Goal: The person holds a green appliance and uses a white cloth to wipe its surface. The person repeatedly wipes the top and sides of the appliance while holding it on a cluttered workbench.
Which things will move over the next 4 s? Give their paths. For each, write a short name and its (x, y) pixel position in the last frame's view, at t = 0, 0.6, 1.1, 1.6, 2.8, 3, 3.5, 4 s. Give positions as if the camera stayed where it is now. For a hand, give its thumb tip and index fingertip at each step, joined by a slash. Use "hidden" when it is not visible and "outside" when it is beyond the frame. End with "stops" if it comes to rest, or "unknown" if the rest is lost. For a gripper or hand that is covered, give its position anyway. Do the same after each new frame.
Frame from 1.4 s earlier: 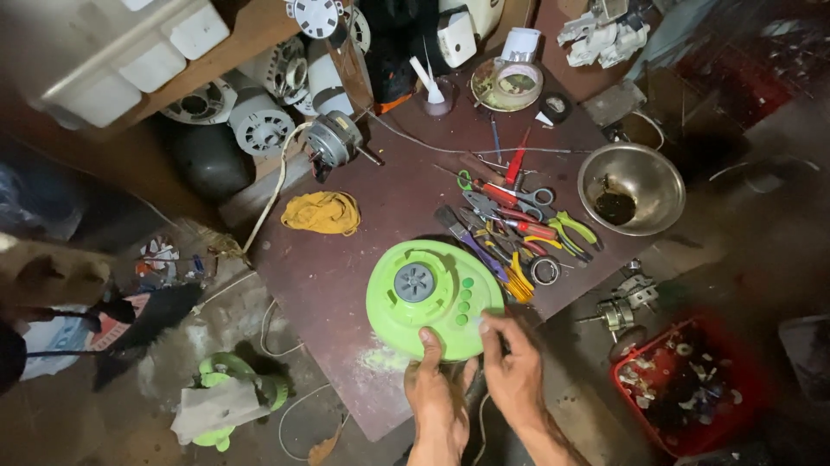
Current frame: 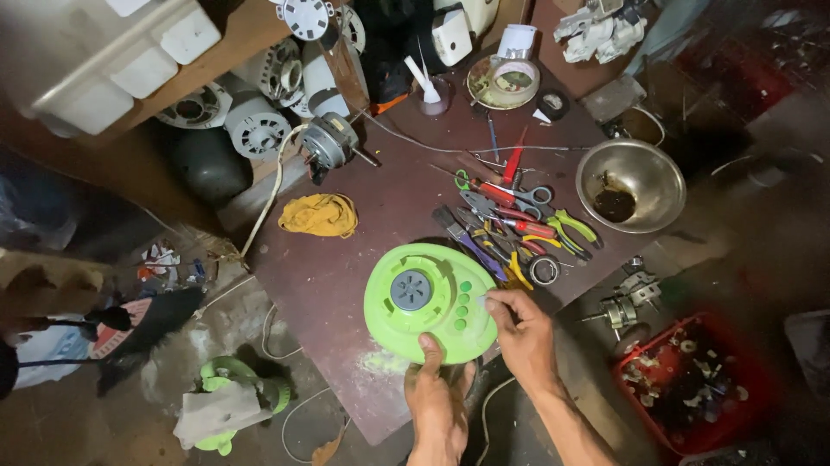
small white cloth: (484, 303) (486, 302) (486, 301) (486, 309) (482, 323) (485, 306) stops
right hand: (490, 304)/(486, 299) (493, 309)/(486, 307) (493, 309)/(486, 305) (490, 318)/(484, 316) (488, 336)/(479, 337) (494, 319)/(487, 314) (489, 314)/(484, 314) (492, 323)/(485, 321)

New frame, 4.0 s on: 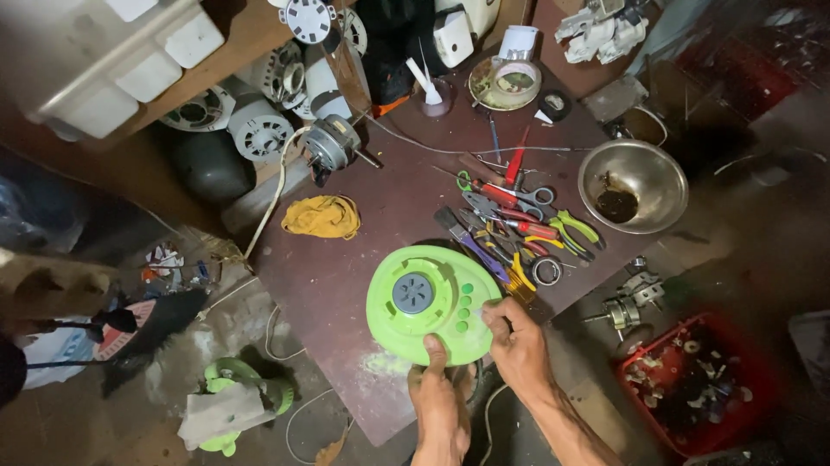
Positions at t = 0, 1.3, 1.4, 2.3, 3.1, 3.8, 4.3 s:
right hand: (493, 323)/(487, 322) (486, 317)/(481, 317) (494, 339)/(482, 331) (488, 318)/(485, 307) (495, 323)/(476, 320) (489, 312)/(480, 306) (490, 323)/(479, 316)

